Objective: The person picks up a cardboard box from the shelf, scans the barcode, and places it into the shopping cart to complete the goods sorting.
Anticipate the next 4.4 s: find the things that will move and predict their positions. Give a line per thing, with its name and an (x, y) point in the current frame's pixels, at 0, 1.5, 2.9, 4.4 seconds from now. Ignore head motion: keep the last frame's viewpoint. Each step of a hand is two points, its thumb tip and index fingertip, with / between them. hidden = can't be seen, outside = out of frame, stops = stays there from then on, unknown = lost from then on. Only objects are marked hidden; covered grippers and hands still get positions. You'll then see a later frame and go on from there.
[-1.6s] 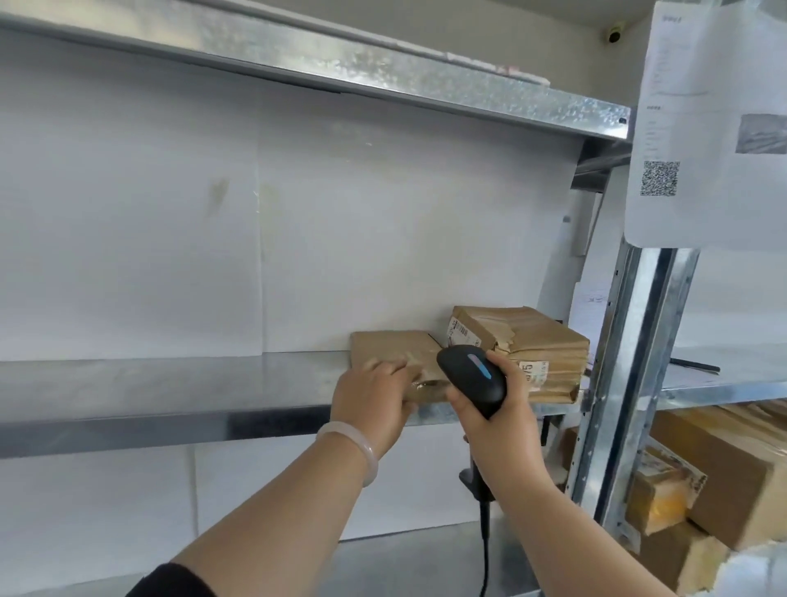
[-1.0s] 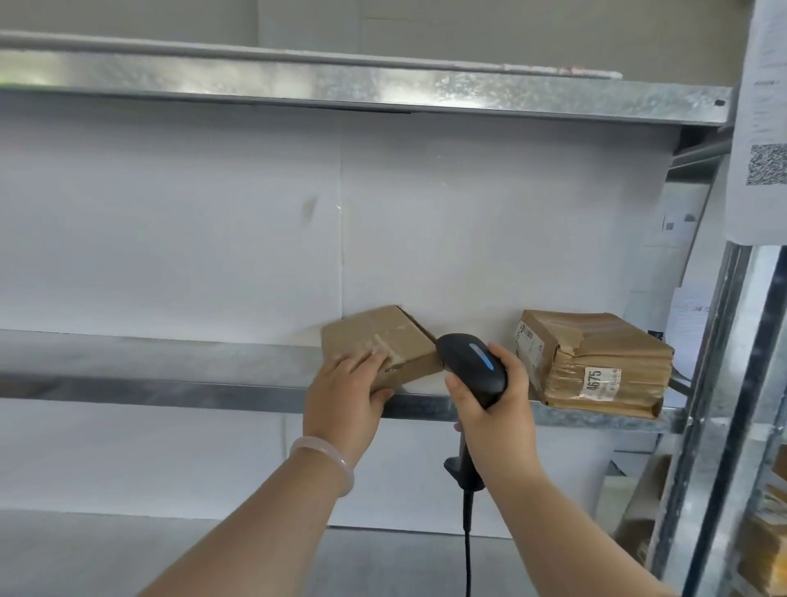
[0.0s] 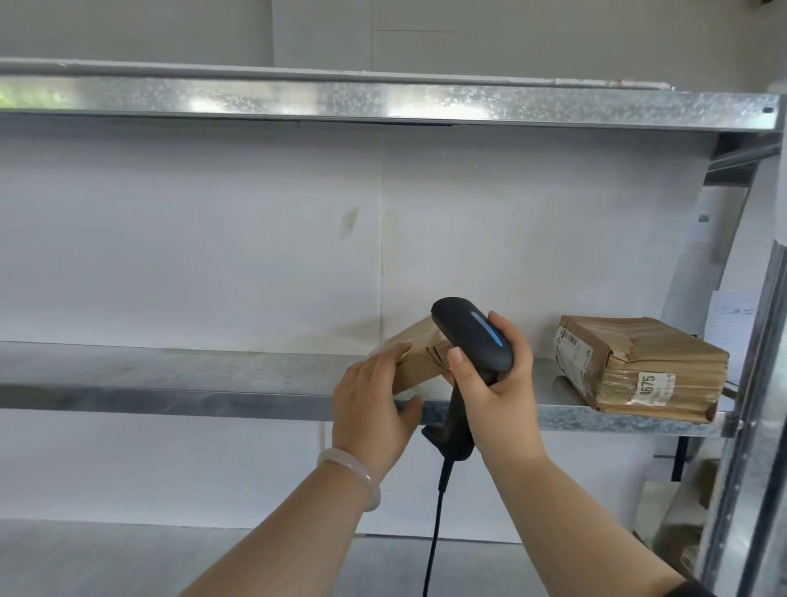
flat cardboard box labeled 7786: (412, 353) (431, 374) (246, 524) hidden
black handheld barcode scanner: (472, 348) (483, 397) (316, 509) outside
left hand: (420, 389)/(408, 344) (395, 435)/(388, 400) (214, 544)/(192, 521) unknown
right hand: (449, 352)/(485, 314) (461, 407)/(491, 370) (287, 539)/(317, 478) outside

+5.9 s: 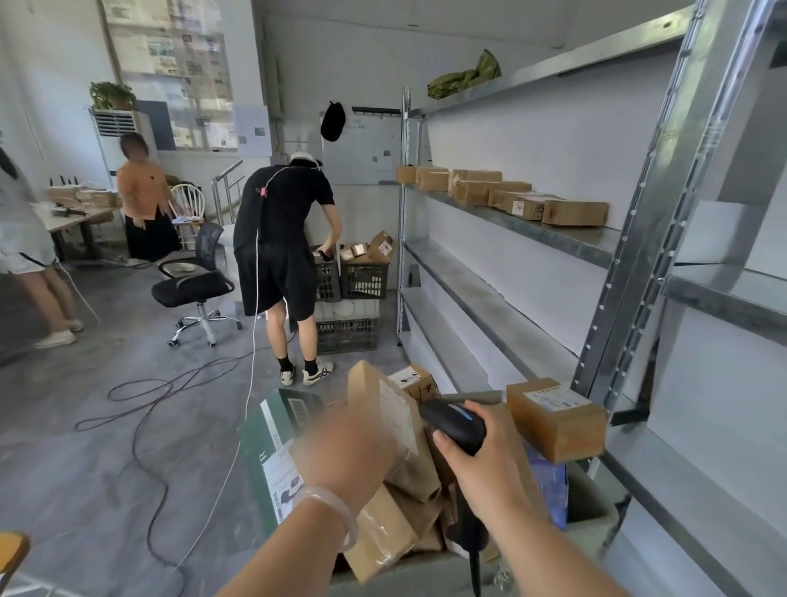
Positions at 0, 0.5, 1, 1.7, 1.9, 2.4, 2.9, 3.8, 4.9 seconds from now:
flat cardboard box labeled 7786: (396, 427) (413, 470) stops
black handheld barcode scanner: (455, 433) (505, 427) outside hidden hidden hidden hidden hidden hidden
left hand: (388, 431)/(363, 388) (444, 416)/(426, 364) outside unknown
right hand: (435, 432)/(464, 399) (479, 433)/(515, 392) outside unknown

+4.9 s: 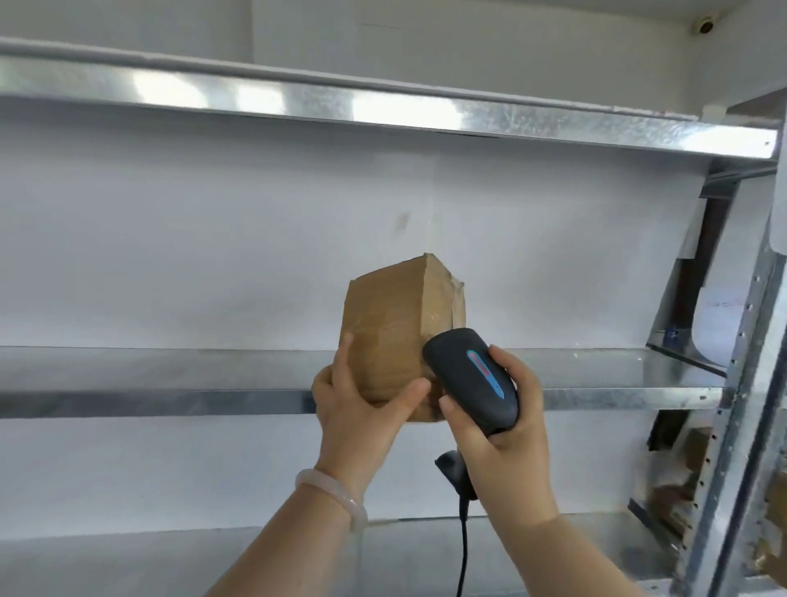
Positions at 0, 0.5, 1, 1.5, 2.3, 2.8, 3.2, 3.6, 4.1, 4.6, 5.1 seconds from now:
taped cardboard box labeled 4675: (401, 335) (324, 388) (238, 555) outside outside outside outside outside outside outside outside
black handheld barcode scanner: (472, 386) (422, 414) (344, 578) outside outside outside outside outside outside outside outside
left hand: (421, 376)/(349, 330) (325, 432)/(283, 395) outside outside outside unknown
right hand: (447, 405)/(487, 357) (397, 421)/(435, 374) outside/(352, 529) outside outside unknown

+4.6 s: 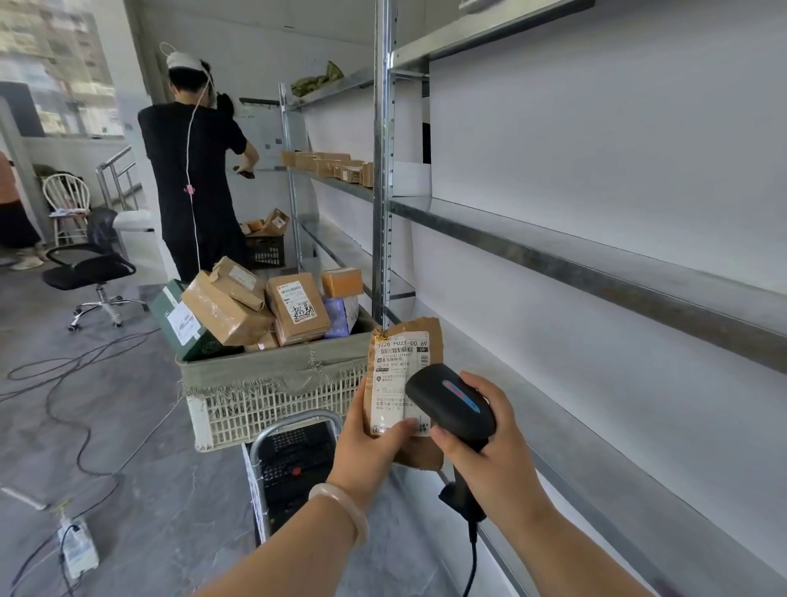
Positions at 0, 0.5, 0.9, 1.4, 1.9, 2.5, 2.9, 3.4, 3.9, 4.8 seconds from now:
taped cardboard box labeled 4675: (405, 391) (394, 389) (381, 398) (350, 385) (294, 326) (304, 267) (326, 243) (335, 253) stops
black handheld barcode scanner: (453, 410) (446, 412) (454, 415) (397, 379) (319, 319) (324, 274) (356, 247) (369, 234) (365, 238) (367, 257)
left hand: (421, 423)/(379, 376) (409, 424)/(364, 373) (400, 429)/(348, 384) (362, 406)/(316, 369) (291, 330)/(265, 305) (302, 276)/(278, 248) (329, 252)/(317, 224) (328, 253)/(333, 230) (330, 259)/(331, 237) (343, 252)/(342, 234)
right hand: (431, 433)/(458, 379) (417, 434)/(455, 377) (428, 434)/(457, 387) (372, 392)/(401, 354) (298, 325)/(323, 300) (309, 275)/(329, 258) (344, 247)/(357, 233) (361, 235)/(374, 223) (356, 239)/(368, 223) (357, 260)/(373, 244)

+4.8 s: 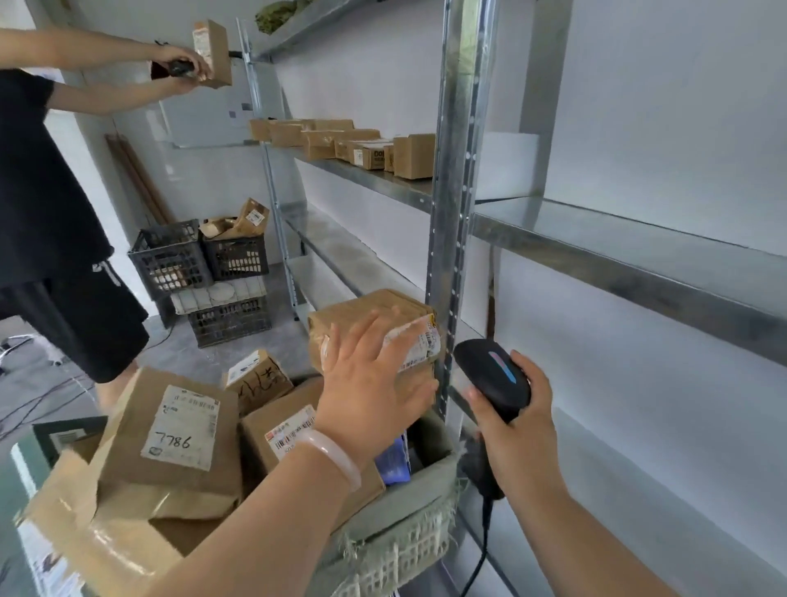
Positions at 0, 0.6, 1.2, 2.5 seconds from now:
black handheld barcode scanner: (493, 385) outside outside outside
left hand: (434, 381)/(420, 326) outside outside outside
right hand: (466, 392)/(508, 356) outside outside outside

